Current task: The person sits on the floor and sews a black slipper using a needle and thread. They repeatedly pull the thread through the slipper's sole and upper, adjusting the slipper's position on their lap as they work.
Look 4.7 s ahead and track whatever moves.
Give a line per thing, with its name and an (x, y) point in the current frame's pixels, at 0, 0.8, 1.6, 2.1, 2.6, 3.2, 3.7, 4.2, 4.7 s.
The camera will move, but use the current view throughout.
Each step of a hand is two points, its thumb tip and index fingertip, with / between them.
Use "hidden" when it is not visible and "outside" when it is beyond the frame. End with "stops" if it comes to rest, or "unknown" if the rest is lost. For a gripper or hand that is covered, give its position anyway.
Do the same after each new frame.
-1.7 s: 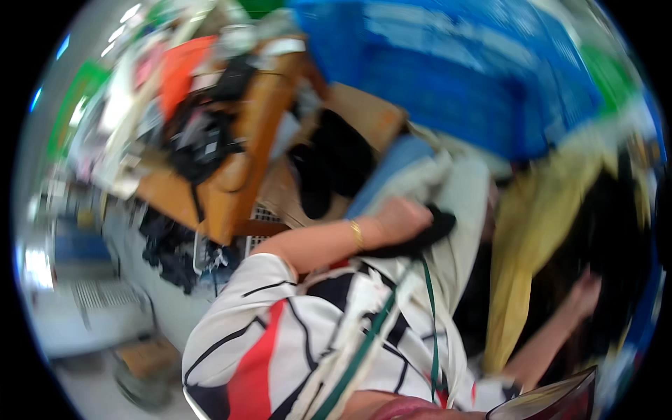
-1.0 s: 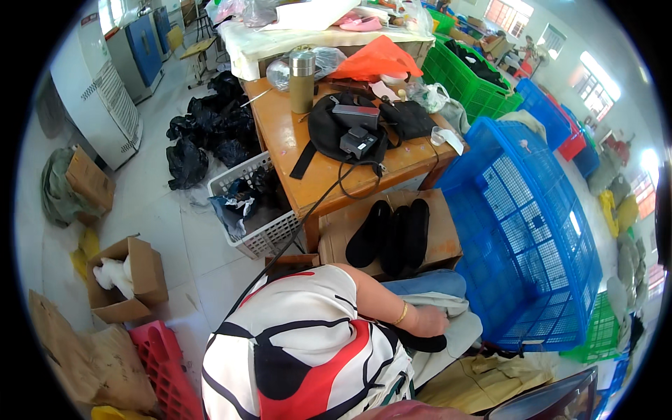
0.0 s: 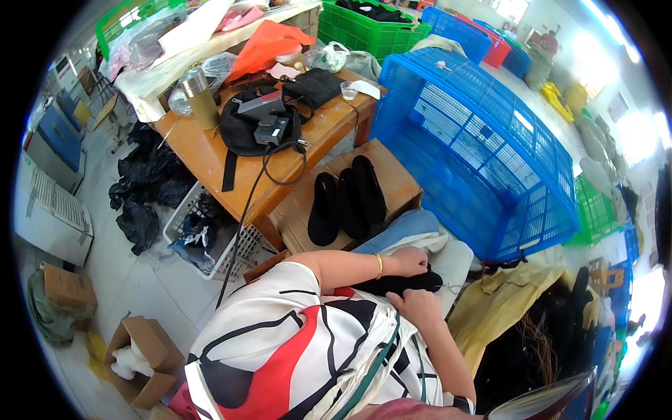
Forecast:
black slipper: (394, 282) (390, 287) (391, 287) (397, 293) (397, 289) (387, 288) (420, 273) (423, 265) hidden
needle with black thread: hidden hidden hidden (433, 290) (503, 312) (525, 416) (460, 293) hidden hidden
small metal thread snips: hidden (433, 281) (427, 276) (410, 299) stops
left hand: (424, 271)/(420, 270) (422, 268)/(417, 270) (421, 270)/(417, 272) (423, 285)/(419, 283) (426, 274)/(421, 274) (419, 284)/(401, 282) (416, 291)/(416, 284) (429, 272)/(429, 271) (429, 285)/(429, 284)
right hand: (393, 294)/(410, 304) (430, 286)/(438, 291) (426, 280)/(432, 286) (433, 296)/(436, 295) (505, 311)/(503, 311) (536, 416)/(535, 412) (459, 293)/(450, 297) (439, 280)/(435, 283) (550, 370)/(541, 361)

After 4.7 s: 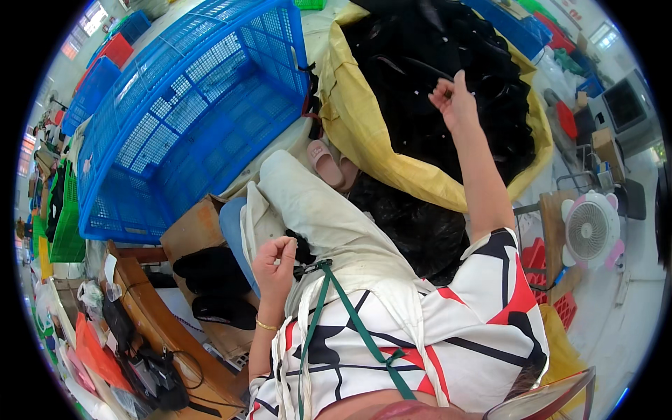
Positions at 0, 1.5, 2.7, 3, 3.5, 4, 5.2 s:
small black bow with rhinestone: hidden hidden (296, 243) (292, 243) (293, 247) (294, 249) (294, 265)
needle with black thread: hidden (281, 248) (284, 234) (272, 249) (285, 256) (288, 249) (304, 248)
left hand: (291, 244)/(291, 242) (281, 251)/(289, 255) (289, 243)/(287, 236) (284, 247)/(284, 240) (298, 254)/(299, 250) (292, 253)/(297, 251) (290, 270)/(285, 261)
right hand: (455, 72)/(436, 83) (371, 159)/(354, 146) (332, 204)/(328, 199) (300, 236)/(299, 229) (294, 233)/(299, 240) (297, 237)/(297, 237) (308, 247)/(306, 248)

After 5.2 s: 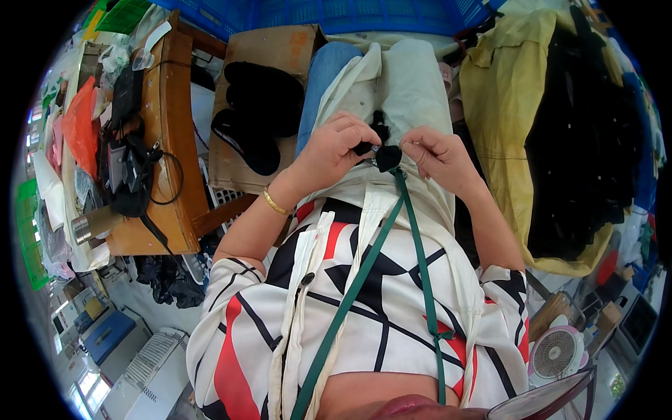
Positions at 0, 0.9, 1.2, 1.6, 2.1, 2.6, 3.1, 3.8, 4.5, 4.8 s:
black slipper: (265, 83) (265, 83) (265, 83) (265, 83) (265, 83) (265, 83) (265, 83) (265, 83) (267, 76) (270, 53)
small black bow with rhinestone: (378, 153) (375, 166) (374, 164) (380, 171) (371, 165) (380, 169) (313, 116) (355, 136) (403, 137) (406, 125)
needle with black thread: (401, 146) (383, 160) (383, 160) (386, 165) (381, 159) (455, 140) (525, 127) hidden hidden hidden
left hand: (369, 154)/(375, 142) (369, 166)/(375, 157) (372, 168)/(377, 158) (373, 172)/(376, 163) (375, 173)/(378, 164) (383, 179)/(385, 167) (308, 125)/(307, 115) (363, 139)/(360, 134) (292, 85)/(283, 80) (299, 53)/(282, 55)
right hand: (407, 149)/(403, 148) (394, 167)/(388, 165) (392, 166)/(386, 165) (390, 166)/(388, 168) (386, 167)/(384, 155) (386, 174)/(389, 173) (538, 127)/(540, 143) (405, 141)/(407, 126) (402, 141)/(403, 139) (403, 132)/(401, 130)

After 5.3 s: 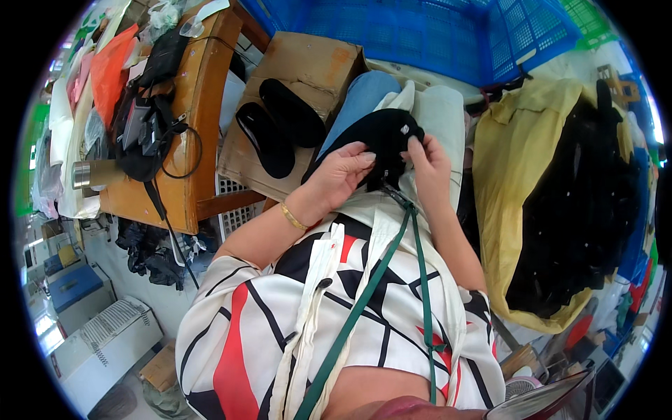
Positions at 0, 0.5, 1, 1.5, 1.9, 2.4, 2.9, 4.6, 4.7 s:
black slipper: (362, 139) (364, 142) (366, 140) (367, 141) (369, 140) (368, 143) (362, 150) (405, 140) (404, 141)
small black bow with rhinestone: (407, 131) (381, 167) (378, 169) (377, 172) (379, 171) (378, 174) hidden (397, 167) (396, 164)
needle with black thread: hidden (394, 169) (387, 152) (386, 152) (387, 155) (384, 146) (386, 146) (600, 267) (601, 270)
left hand: (370, 154)/(370, 146) (370, 143)/(373, 145) (380, 142)/(369, 145) (380, 146)/(369, 148) (382, 145)/(377, 147) (382, 148)/(379, 151) (381, 157)/(378, 161) (403, 174)/(405, 163) (404, 173)/(403, 163)
right hand: (410, 141)/(406, 137) (396, 166)/(395, 162) (394, 161)/(389, 159) (393, 161)/(389, 161) (393, 161)/(390, 160) (392, 156)/(393, 156) (394, 144)/(395, 140) (608, 272)/(605, 268) (609, 273)/(606, 268)

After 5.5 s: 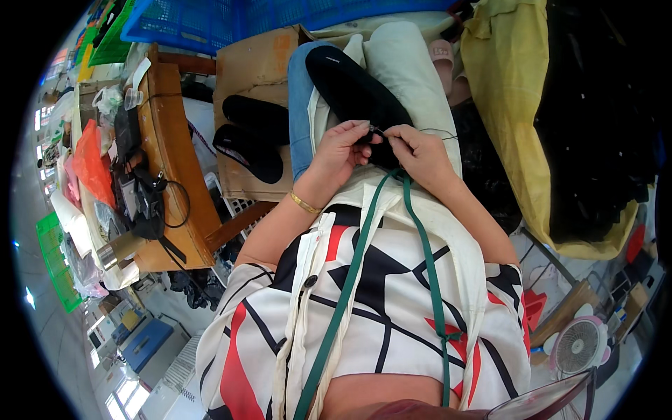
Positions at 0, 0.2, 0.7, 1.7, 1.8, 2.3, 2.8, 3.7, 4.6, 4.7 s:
small black bow with rhinestone: (372, 133) (371, 134) (373, 134) (389, 140) (389, 141) (389, 141) (389, 134) (357, 133) (354, 148) (356, 146)
needle with black thread: (381, 132) (381, 133) (380, 131) hidden hidden hidden (379, 135) (354, 128) (649, 194) (651, 198)
left hand: (364, 123)/(369, 127) (365, 124)/(370, 128) (367, 125)/(373, 127) (388, 136)/(385, 134) (388, 137)/(387, 134) (387, 135)/(387, 134) (386, 139)/(385, 139) (362, 138)/(359, 135) (353, 153)/(352, 147) (355, 151)/(354, 145)
right hand: (395, 142)/(390, 134) (395, 141)/(390, 134) (395, 140)/(391, 135) (402, 140)/(398, 139) (404, 141)/(397, 137) (403, 141)/(400, 141) (406, 135)/(388, 113) (359, 128)/(360, 125) unknown

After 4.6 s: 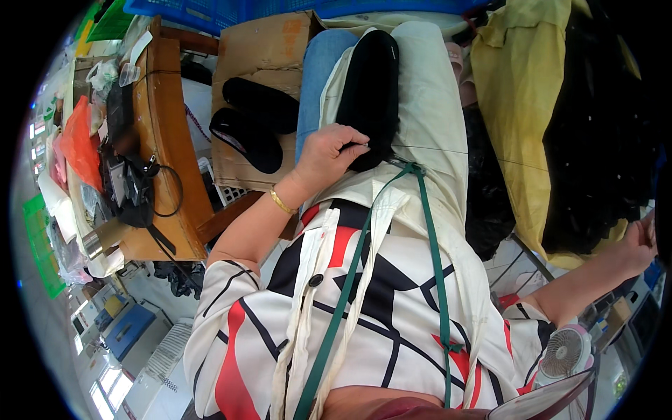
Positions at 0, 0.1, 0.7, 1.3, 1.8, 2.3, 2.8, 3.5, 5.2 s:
needle with black thread: (643, 218) (644, 221) (376, 132) (377, 140) (365, 139) (355, 119) (451, 67) hidden hidden
right hand: (657, 240)/(650, 245) (653, 240)/(650, 239) (394, 137)/(386, 130) (394, 144)/(385, 136) (378, 138)/(380, 132) (361, 134)/(363, 130) (355, 108)/(357, 114) unknown

